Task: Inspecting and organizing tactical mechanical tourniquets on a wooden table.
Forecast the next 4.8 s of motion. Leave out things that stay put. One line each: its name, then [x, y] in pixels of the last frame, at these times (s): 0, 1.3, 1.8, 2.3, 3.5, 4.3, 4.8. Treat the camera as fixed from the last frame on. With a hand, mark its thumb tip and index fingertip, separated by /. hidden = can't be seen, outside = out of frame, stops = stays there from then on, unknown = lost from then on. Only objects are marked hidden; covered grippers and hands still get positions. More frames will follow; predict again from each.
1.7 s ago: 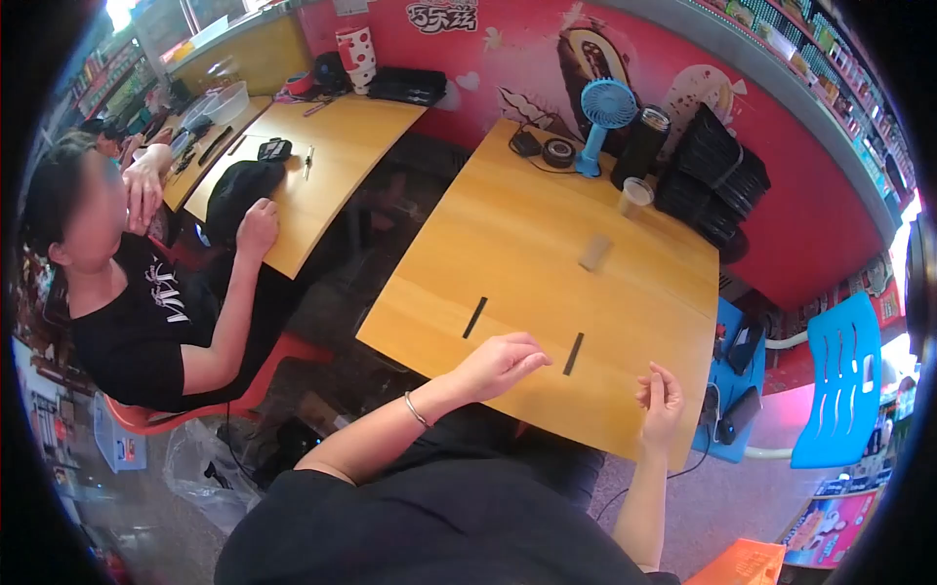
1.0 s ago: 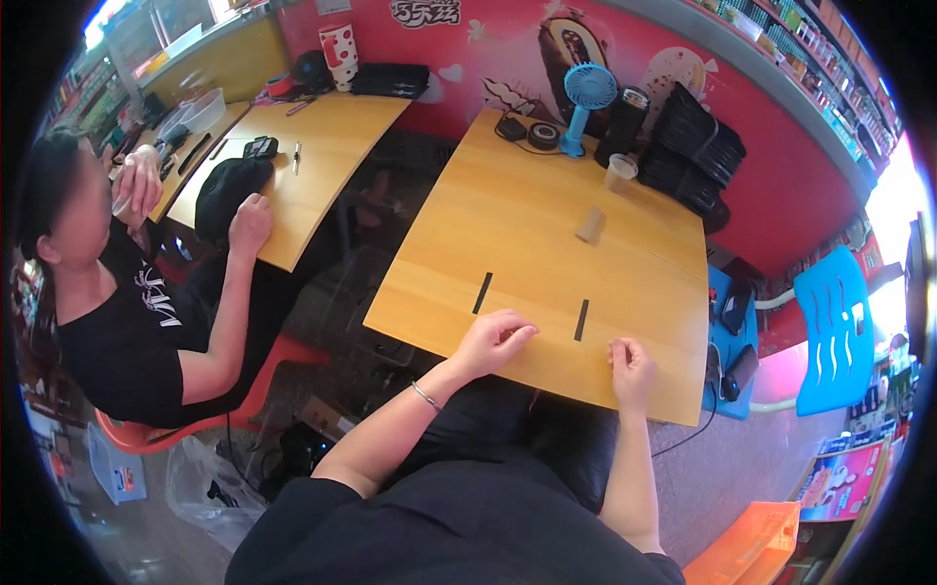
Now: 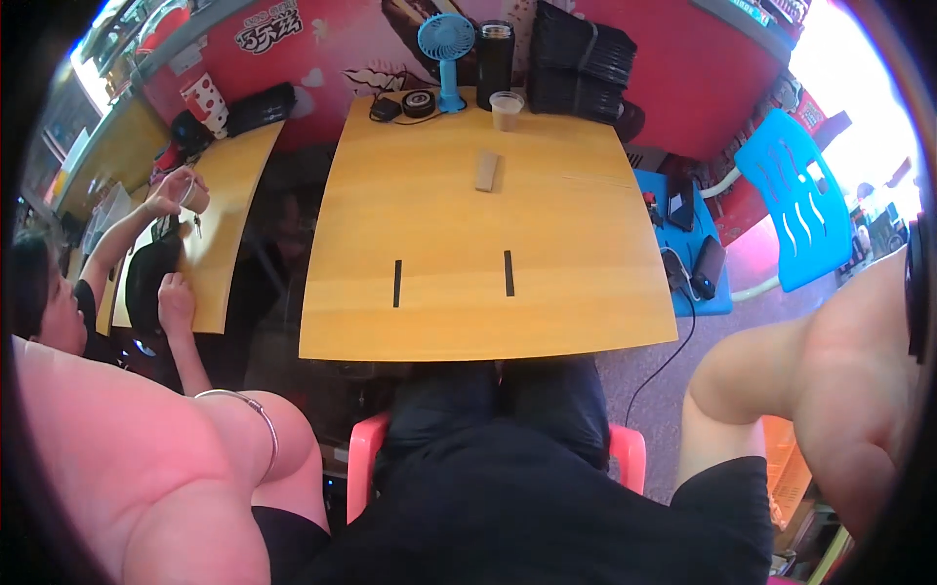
bundle of black and grey straps: hidden [379, 400] [389, 395] [394, 414] [330, 418] [400, 288] [416, 309]
bundle of black and grey straps: hidden [378, 415] [380, 402] [382, 418] [290, 440] [416, 353] [434, 365]
bundle of black and grey straps: hidden [374, 431] [370, 414] [367, 421] [247, 450] [403, 394] [415, 401]
left hand: [192, 433]/[85, 244] [355, 412]/[352, 410] [411, 413]/[386, 405] [382, 416]/[375, 407] [272, 485]/[254, 457] [376, 400]/[401, 363] [415, 397]/[427, 374]
right hand: [858, 371]/[904, 299] [589, 298]/[585, 270] unknown

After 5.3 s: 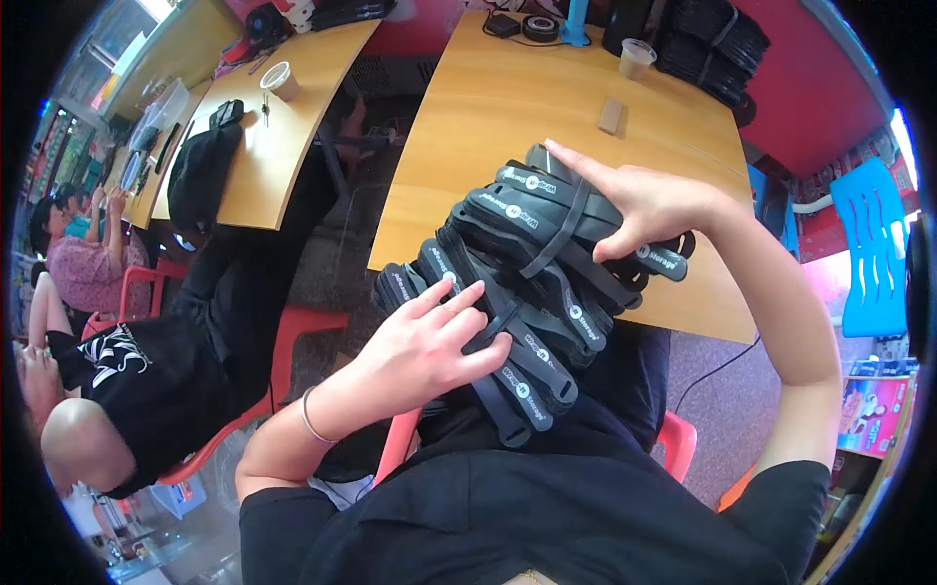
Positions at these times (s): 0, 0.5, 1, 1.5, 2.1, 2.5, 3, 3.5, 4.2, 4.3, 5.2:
bundle of black and grey straps: [578, 216] [570, 231] [526, 234] [543, 237] [574, 235] [584, 219] [680, 252] [726, 229] [715, 201] stops
bundle of black and grey straps: [530, 290] [512, 290] [539, 310] [529, 313] [495, 298] [437, 299] [399, 326] [465, 294] [468, 285] [479, 285] [627, 321]
bundle of black and grey straps: [476, 336] [445, 342] [484, 337] [480, 349] [436, 365] [398, 388] [304, 401] [278, 363] [296, 315] [301, 323] [315, 358]
left hand: [469, 354]/[502, 339] [435, 342]/[469, 327] [452, 326]/[515, 297] [443, 324]/[505, 282] [396, 337]/[452, 313] [349, 373]/[391, 332] [285, 391]/[285, 344] [297, 358]/[287, 320] [333, 372]/[306, 279] [331, 375]/[319, 299] [303, 380]/[298, 348]
right hand: [611, 251]/[564, 149] [609, 254]/[570, 147] [536, 266]/[537, 162] [544, 270]/[545, 167] [587, 265]/[550, 166] [595, 244]/[596, 152] [695, 273]/[719, 187] [733, 223]/[759, 185] [491, 345]/[463, 225] [499, 350]/[487, 226] [648, 352]/[652, 275]

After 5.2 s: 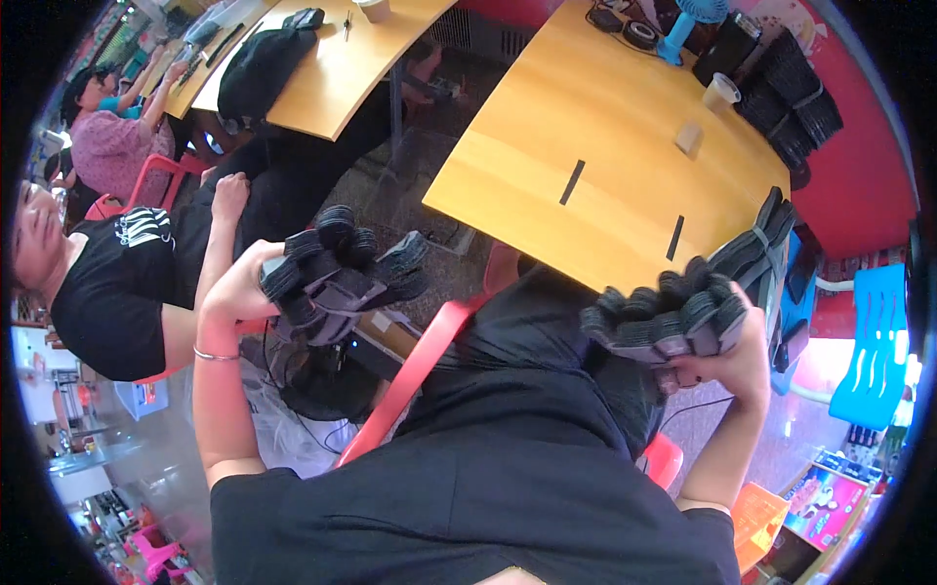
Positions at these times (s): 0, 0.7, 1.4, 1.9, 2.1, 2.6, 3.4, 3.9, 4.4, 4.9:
bundle of black and grey straps: [761, 246] [761, 246] [761, 246] [761, 246] [761, 246] [761, 246] [747, 242] [736, 240] [730, 242] [726, 239]
bundle of black and grey straps: [666, 322] [714, 324] [697, 312] [703, 305] [709, 294] [634, 172] [559, 61] [567, 47] [573, 32] [580, 31]
bundle of black and grey straps: [340, 275] [397, 270] [352, 263] [453, 276] [445, 269] [466, 257] [587, 186] stops
left hand: [319, 296]/[323, 261] [403, 273]/[400, 256] [362, 269]/[363, 249] [430, 292]/[437, 268] [422, 270]/[431, 251] [604, 230]/[578, 150] [558, 58]/[547, 43] [560, 44]/[586, 18] [557, 46]/[600, 35] [591, 67]/[613, 47]
right hand: [678, 358]/[700, 287] [720, 360]/[755, 303] [709, 343]/[739, 286] [698, 343]/[731, 272] [698, 331]/[731, 268] [650, 184]/[685, 154] [741, 281]/[791, 261] [732, 284]/[778, 263] [728, 283]/[777, 264] [742, 274]/[773, 251]

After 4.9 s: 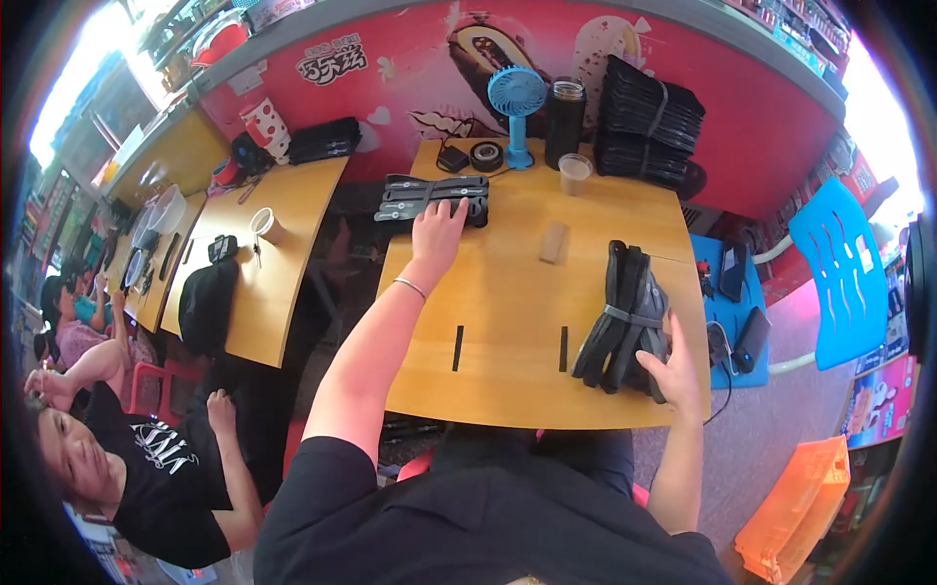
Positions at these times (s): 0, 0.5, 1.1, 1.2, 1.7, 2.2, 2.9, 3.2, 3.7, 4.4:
bundle of black and grey straps: [625, 320] [577, 315] [596, 358] [589, 360] [588, 362] [554, 355] [508, 313] [512, 315] [514, 320] [495, 320]
left hand: [455, 226]/[465, 197] [529, 287]/[531, 253] [553, 375]/[571, 337] [547, 374]/[565, 355] [541, 368]/[553, 359] [527, 353]/[512, 327] [499, 346]/[505, 305] [505, 340]/[502, 308] [492, 324]/[499, 310] [508, 335]/[500, 309]
right hand: [644, 351]/[674, 306] [598, 359]/[632, 291] [584, 341]/[571, 304] [597, 308]/[558, 297] [607, 303]/[566, 293] [580, 331]/[589, 281] [563, 375]/[588, 287] [570, 362]/[592, 286] [570, 357]/[578, 302] [525, 339]/[525, 328]

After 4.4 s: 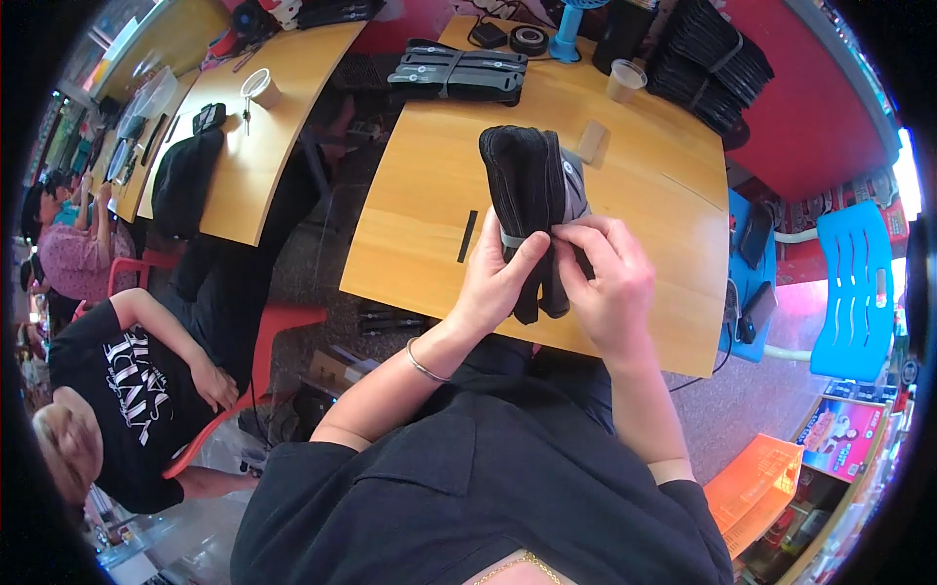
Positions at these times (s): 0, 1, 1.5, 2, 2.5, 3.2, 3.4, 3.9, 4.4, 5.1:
bundle of black and grey straps: [531, 212] [537, 229] [518, 275] [517, 269] [500, 278] [529, 248] [503, 290] [511, 257] [523, 251] [549, 220]
left hand: [546, 233]/[537, 201] [554, 255]/[532, 236] [456, 310]/[461, 285] [402, 353]/[405, 346] [542, 300]/[506, 250] [546, 278]/[535, 251] [490, 297]/[496, 247] [467, 251]/[502, 221] [499, 244]/[510, 204] [545, 270]/[466, 179]
right hand: [566, 243]/[571, 229] [583, 241]/[577, 233] [549, 252]/[552, 246] [547, 256]/[546, 246] [542, 265]/[541, 261] [605, 264]/[622, 277] [681, 244]/[696, 261] [653, 224]/[648, 207] [595, 244]/[561, 225] [577, 249]/[593, 231]

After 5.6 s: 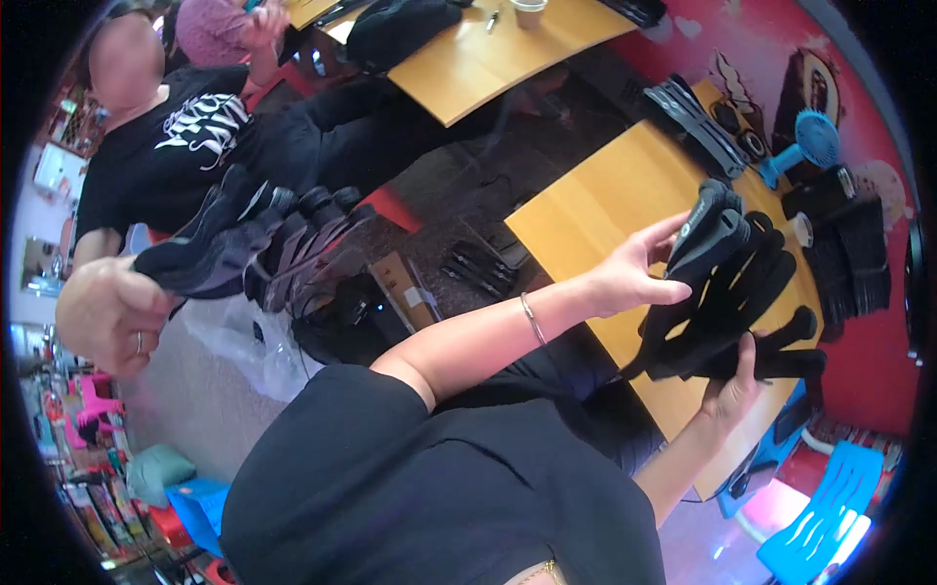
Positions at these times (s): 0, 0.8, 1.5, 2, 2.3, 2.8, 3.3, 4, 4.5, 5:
bundle of black and grey straps: [720, 285] [686, 285] [683, 308] [694, 362] [689, 358] [681, 345] [689, 338] [694, 313] [693, 309] [691, 320]
left hand: [691, 292]/[697, 213] [676, 280]/[668, 216] [658, 287]/[675, 241] [679, 339]/[712, 318] [676, 336]/[704, 310] [679, 321]/[690, 300] [681, 315]/[675, 265] [687, 316]/[693, 251] [693, 328]/[692, 313] [695, 316]/[681, 308]
right hand: [747, 334]/[763, 325] [697, 320]/[737, 293] [724, 341]/[757, 319] [744, 413]/[771, 384] [730, 402]/[755, 376] [721, 383]/[740, 364] [717, 365]/[751, 333] [700, 338]/[747, 315] [692, 332]/[752, 306] [714, 322]/[750, 302]

